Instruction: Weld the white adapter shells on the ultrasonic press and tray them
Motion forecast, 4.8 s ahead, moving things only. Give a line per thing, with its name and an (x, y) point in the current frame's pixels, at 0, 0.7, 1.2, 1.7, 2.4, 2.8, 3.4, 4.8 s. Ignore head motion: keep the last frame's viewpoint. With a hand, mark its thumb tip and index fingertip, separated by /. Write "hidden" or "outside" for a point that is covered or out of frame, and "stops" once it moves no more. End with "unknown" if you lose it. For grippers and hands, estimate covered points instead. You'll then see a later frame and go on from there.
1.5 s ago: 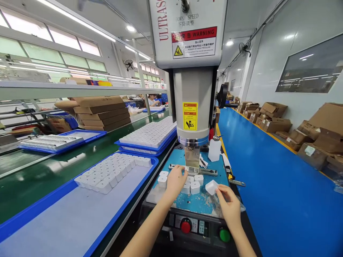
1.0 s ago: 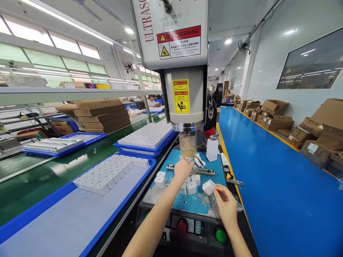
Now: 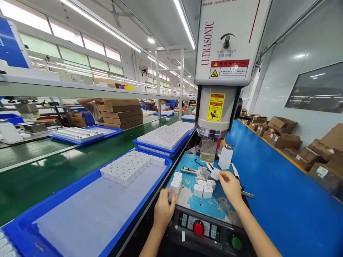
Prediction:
white adapter shell: (215, 173) (204, 172) (203, 173) (203, 173) (203, 173) (205, 170) (170, 191) (172, 191)
white adapter shell: (207, 191) (207, 191) (207, 191) (207, 192) (209, 191) (209, 192) (211, 189) (204, 172)
left hand: (173, 196)/(172, 196) (173, 198)/(174, 198) (171, 198)/(174, 198) (177, 201)/(180, 201) (199, 171)/(199, 170) (206, 168)/(200, 165) (174, 192)/(169, 188) (171, 201)/(174, 203)
right hand: (219, 176)/(219, 176) (205, 170)/(206, 173) (217, 227)/(212, 222) (212, 194)/(208, 191) (213, 193)/(209, 190) (213, 193)/(210, 191) (216, 192)/(214, 189) (206, 171)/(204, 173)

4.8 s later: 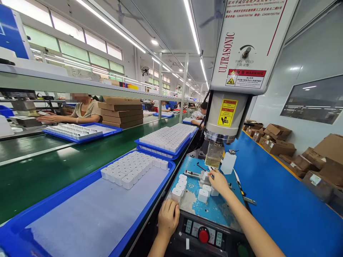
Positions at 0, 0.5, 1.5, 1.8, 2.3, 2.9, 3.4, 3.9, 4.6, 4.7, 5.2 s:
white adapter shell: (208, 176) (208, 179) (208, 179) (208, 179) (208, 179) (204, 170) (193, 181) (191, 183) stops
white adapter shell: (214, 191) (214, 191) (214, 191) (214, 190) (221, 186) (221, 186) (220, 186) (214, 174) (209, 176) stops
left hand: (176, 205)/(179, 208) (176, 205)/(178, 207) (176, 205)/(179, 206) (177, 209)/(181, 206) (204, 180)/(201, 179) (207, 168)/(201, 169) (198, 183)/(194, 175) (180, 207)/(184, 208) (178, 204)/(180, 211) stops
right hand: (210, 175)/(208, 177) (211, 179)/(208, 175) (222, 209)/(217, 205) (219, 192)/(215, 187) (227, 189)/(224, 186) (226, 188)/(224, 186) (226, 189)/(223, 187) (216, 176)/(214, 176) (215, 177)/(213, 177) (220, 190)/(218, 189) (217, 209)/(212, 203)

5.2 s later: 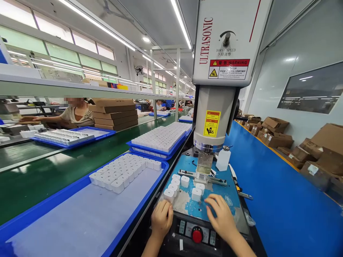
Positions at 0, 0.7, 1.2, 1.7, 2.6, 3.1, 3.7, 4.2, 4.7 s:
white adapter shell: (202, 176) (202, 176) (200, 172) (198, 168) (185, 182) stops
white adapter shell: (200, 188) (203, 188) (212, 184) (213, 183) (211, 183) (203, 173) (199, 175) stops
left hand: (169, 206)/(172, 211) (193, 190)/(196, 190) (206, 173)/(199, 170) (203, 168)/(198, 168) (187, 192)/(187, 182) (171, 213)/(177, 210) (173, 213)/(176, 214) (172, 213)/(176, 212) (172, 209)/(176, 210)
right hand: (209, 208)/(205, 203) (208, 189)/(203, 188) (217, 185)/(214, 183) (218, 184)/(214, 183) (216, 184)/(213, 181) (207, 173)/(203, 172) (205, 178)/(200, 177) (216, 210)/(211, 199) (203, 200)/(198, 192)

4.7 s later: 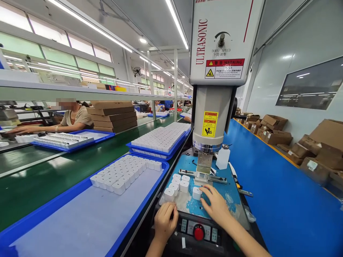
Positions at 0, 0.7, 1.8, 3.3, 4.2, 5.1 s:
white adapter shell: (202, 176) (203, 176) (187, 194) stops
white adapter shell: (197, 193) (217, 186) (218, 187) (203, 236) (207, 172) (202, 179)
left hand: (174, 208)/(178, 209) (207, 187)/(207, 177) (194, 207)/(194, 195) (199, 233)/(200, 226) (176, 231)/(172, 212) (173, 230)/(173, 213)
right hand: (204, 199)/(199, 190) (223, 188)/(220, 182) (224, 192)/(220, 186) (211, 245)/(208, 231) (211, 172)/(208, 169) (211, 185)/(209, 177)

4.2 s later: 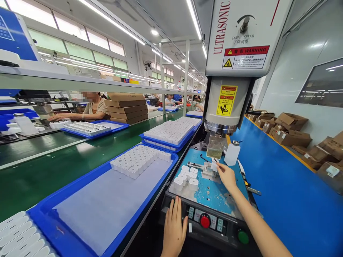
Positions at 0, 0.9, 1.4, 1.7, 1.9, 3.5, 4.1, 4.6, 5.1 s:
white adapter shell: (215, 166) (210, 171) (210, 171) (210, 171) (210, 171) (192, 187) hidden hidden hidden
bunch of white adapter shells: hidden hidden hidden hidden hidden (187, 178) (189, 178) (192, 180) outside
left hand: (183, 215)/(180, 198) (180, 213)/(181, 199) (182, 205)/(185, 203) outside outside (178, 192)/(190, 167) (176, 193)/(195, 167) unknown
right hand: (218, 166)/(216, 163) (218, 178)/(216, 170) (228, 213)/(225, 205) (230, 216)/(228, 210) (232, 209)/(229, 205) (188, 192)/(196, 181) (191, 193)/(192, 165) (194, 187)/(193, 163) outside/(42, 237)

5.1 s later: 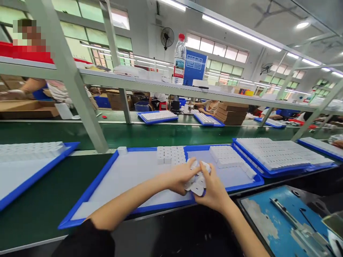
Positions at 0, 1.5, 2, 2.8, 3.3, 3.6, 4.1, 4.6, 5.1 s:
bunch of white adapter shells: (197, 179) (164, 169) (164, 170) (165, 170) (165, 170) (165, 170) hidden hidden hidden
bunch of white adapter shells: hidden (223, 160) (223, 160) (223, 160) (223, 160) (223, 160) (218, 155) stops
left hand: (183, 194)/(205, 165) (155, 183)/(157, 164) (155, 183)/(156, 163) (150, 160)/(153, 153) (152, 154)/(155, 150) (176, 144)/(182, 141) (208, 152)/(218, 145) (209, 153)/(218, 149) (210, 153)/(218, 149)
right hand: (198, 193)/(201, 162) (159, 188)/(159, 180) (164, 188)/(158, 187) (151, 194)/(148, 182) (155, 193)/(151, 188) (202, 168)/(202, 162) (218, 163)/(226, 160) (217, 161)/(222, 157) (217, 161)/(223, 158)

